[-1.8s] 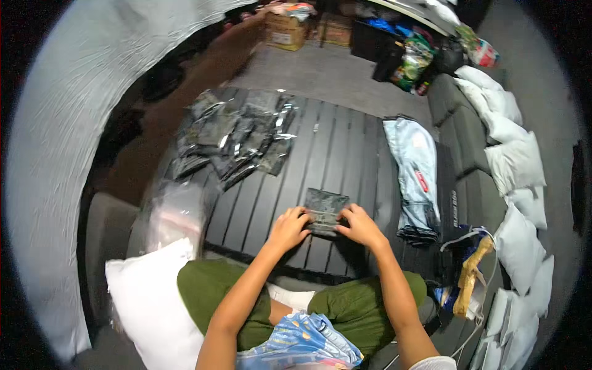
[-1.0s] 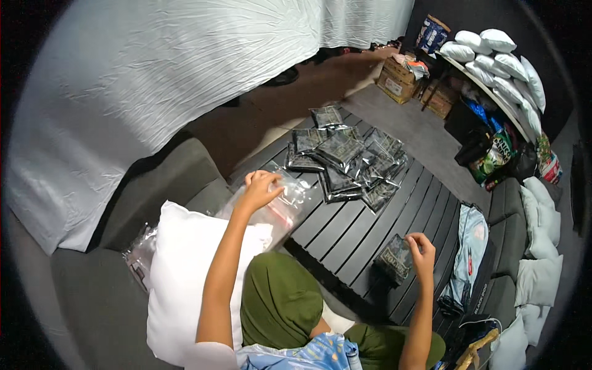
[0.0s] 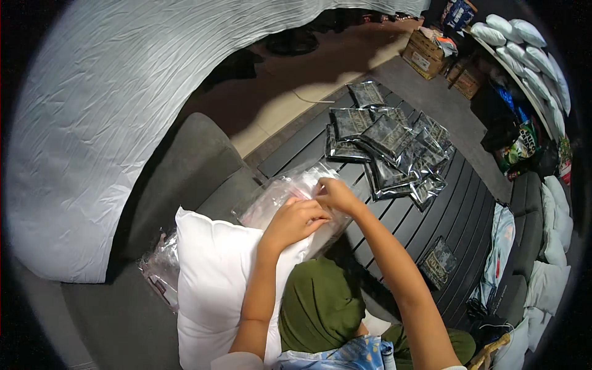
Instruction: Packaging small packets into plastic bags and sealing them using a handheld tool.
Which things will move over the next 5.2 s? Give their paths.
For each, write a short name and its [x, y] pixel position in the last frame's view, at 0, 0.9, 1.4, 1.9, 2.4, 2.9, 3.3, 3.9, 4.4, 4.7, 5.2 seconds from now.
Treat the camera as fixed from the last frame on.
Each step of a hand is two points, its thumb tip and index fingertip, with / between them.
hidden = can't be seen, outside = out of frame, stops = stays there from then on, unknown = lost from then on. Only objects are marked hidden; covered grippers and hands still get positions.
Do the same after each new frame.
clear self-seal plastic bag: [303, 188] [422, 205] [452, 249] [435, 267] [409, 262] [402, 266] [410, 279] [437, 308] [417, 292] [413, 303] [393, 305]
clear self-seal plastic bag: hidden [416, 203] [387, 211] [354, 120] [319, 185] [318, 189] [328, 199] hidden hidden hidden hidden
left hand: [324, 222]/[326, 219] [386, 223]/[368, 186] [369, 215]/[370, 205] [314, 131]/[315, 121] [311, 175]/[314, 172] [296, 211]/[294, 205] [333, 168]/[328, 160] [430, 297]/[430, 289] [406, 279]/[405, 265] [425, 292]/[433, 278] [422, 314]/[426, 278]
right hand: [316, 198]/[320, 192] [446, 221]/[448, 218] [469, 257]/[467, 259] [458, 257]/[456, 254] [434, 253]/[431, 253] [429, 255]/[427, 255] [436, 258]/[427, 255] [464, 281]/[459, 275] [435, 290]/[432, 285] [434, 282]/[428, 281] [430, 281]/[419, 281]

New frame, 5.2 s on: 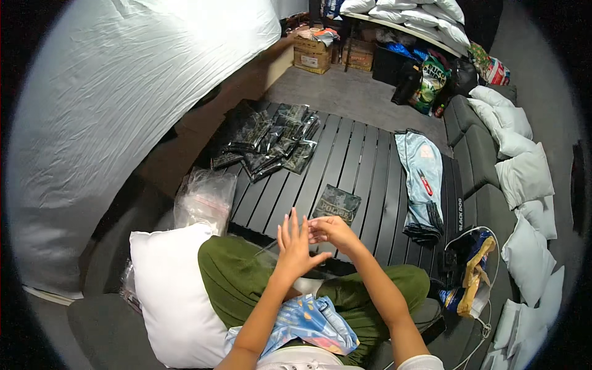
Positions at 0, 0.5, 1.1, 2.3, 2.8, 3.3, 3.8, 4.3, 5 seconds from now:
clear self-seal plastic bag: [289, 252] [306, 245] [295, 243] [306, 250] [309, 255] [303, 253] [304, 248] [297, 240] [305, 208]
left hand: [328, 253]/[305, 217] [291, 225]/[301, 219] [278, 219]/[295, 216] [301, 232]/[300, 236] [299, 233]/[302, 230] [291, 221]/[299, 223] [292, 221]/[289, 220] [307, 220]/[307, 215] [316, 238]/[321, 224]
right hand: [315, 220]/[307, 225] [318, 208]/[309, 208] [298, 233]/[296, 222] [314, 237]/[317, 238] [323, 228]/[320, 229] [301, 235]/[307, 222] [300, 239]/[304, 234] [302, 239]/[302, 225] [296, 246]/[287, 219]

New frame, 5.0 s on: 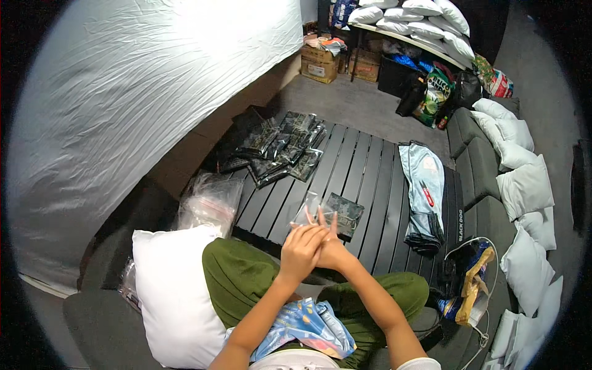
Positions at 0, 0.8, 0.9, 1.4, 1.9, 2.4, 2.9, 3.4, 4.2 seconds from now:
folded dark camouflage cloth with lettering: [343, 216] [343, 216] [343, 216] [347, 218] [344, 235] [349, 241] [334, 255] [356, 244] [357, 235]
clear self-seal plastic bag: [311, 215] [302, 179] [302, 176] [282, 166] [293, 173] [318, 203] [330, 217] [344, 233] [356, 234]
left hand: [320, 244]/[326, 231] [303, 194]/[310, 178] [298, 187]/[308, 179] [284, 183]/[283, 175] [287, 190]/[286, 174] [310, 211]/[315, 187] [317, 218]/[328, 199] [325, 235]/[343, 219] [340, 273]/[357, 254]
right hand: [300, 252]/[293, 225] [321, 233]/[323, 217] [346, 228]/[348, 220] [357, 219]/[349, 233] [354, 235]/[355, 237] [359, 242]/[357, 240] [348, 250]/[341, 248] [371, 242]/[359, 234] [365, 244]/[359, 239]

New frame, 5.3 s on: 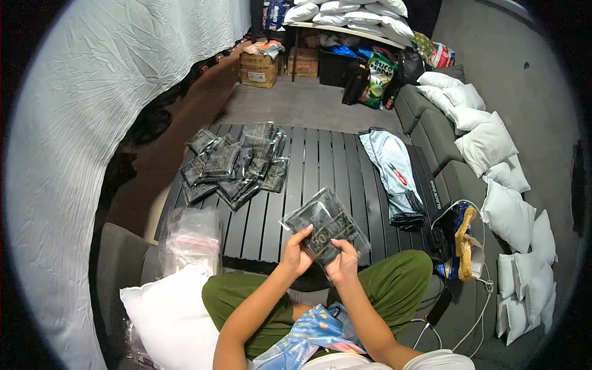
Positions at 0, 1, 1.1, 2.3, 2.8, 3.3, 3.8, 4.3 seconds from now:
folded dark camouflage cloth with lettering: [326, 228] [322, 228] [324, 228] [312, 217] [322, 229] [329, 236] stops
clear self-seal plastic bag: [326, 228] [321, 231] [324, 231] [312, 225] [322, 229] [329, 233] stops
left hand: [307, 225]/[317, 220] [297, 221]/[312, 219] [296, 220]/[312, 217] [284, 214]/[304, 210] [279, 212]/[287, 212] [316, 223]/[315, 224] [304, 221]/[308, 216] [303, 215]/[308, 214]
right hand: [335, 241]/[328, 227] [323, 249]/[317, 247] [324, 248]/[318, 245] [352, 270]/[346, 253] [341, 217]/[335, 215] [343, 213]/[337, 212] [346, 210]/[338, 217] [349, 207]/[338, 211]

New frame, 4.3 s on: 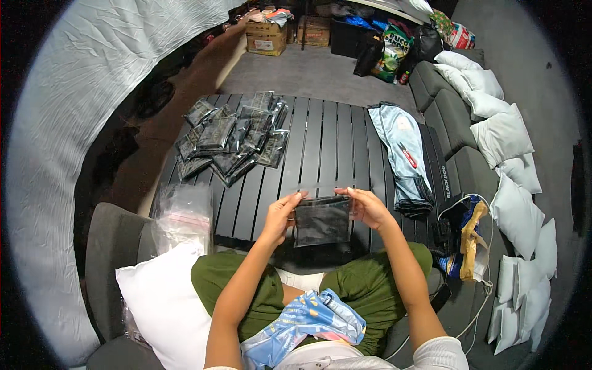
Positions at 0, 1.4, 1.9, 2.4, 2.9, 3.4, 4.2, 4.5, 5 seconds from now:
folded dark camouflage cloth with lettering: [322, 220] [319, 229] [301, 203] [307, 206] [302, 204] [311, 220] [306, 213] [305, 213] [301, 218]
clear self-seal plastic bag: [322, 218] [319, 227] [301, 201] [307, 206] [302, 204] [311, 220] [306, 210] [306, 210] [301, 216]
thin adhesive backing strip: hidden [352, 190] [436, 162] hidden hidden hidden hidden hidden hidden
left hand: [298, 195]/[305, 194] [316, 212]/[321, 206] [291, 192]/[296, 186] [286, 187]/[294, 180] [278, 186]/[286, 178] [287, 191]/[296, 189] [307, 216]/[301, 200] [307, 215]/[303, 199] [279, 193]/[272, 190]
right hand: [350, 190]/[338, 192] [365, 180]/[361, 181] [435, 171]/[430, 170] [338, 267]/[329, 260] [327, 246]/[318, 235] [335, 196]/[330, 195] [311, 217]/[309, 198] [309, 216]/[309, 197] [315, 187]/[321, 187]

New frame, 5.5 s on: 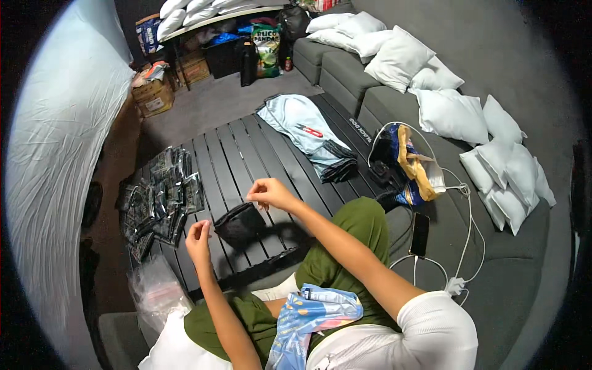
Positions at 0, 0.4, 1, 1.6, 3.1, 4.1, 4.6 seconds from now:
folded dark camouflage cloth with lettering: [240, 225] [260, 238] [271, 237] [268, 233] [266, 233] [265, 231] [256, 225]
clear self-seal plastic bag: [240, 223] [260, 238] [269, 234] [267, 232] [266, 233] [265, 231] [256, 225]
left hand: [205, 222]/[206, 221] [222, 232]/[224, 230] [237, 222]/[238, 222] [235, 220]/[237, 219] [238, 233]/[235, 234] [232, 233]/[243, 224] [240, 219]/[235, 217]
right hand: [249, 198]/[252, 198] [276, 203]/[275, 202] [273, 202]/[273, 203] [273, 198]/[271, 198] [282, 210]/[278, 208] [287, 203]/[285, 198] [272, 202]/[270, 196]

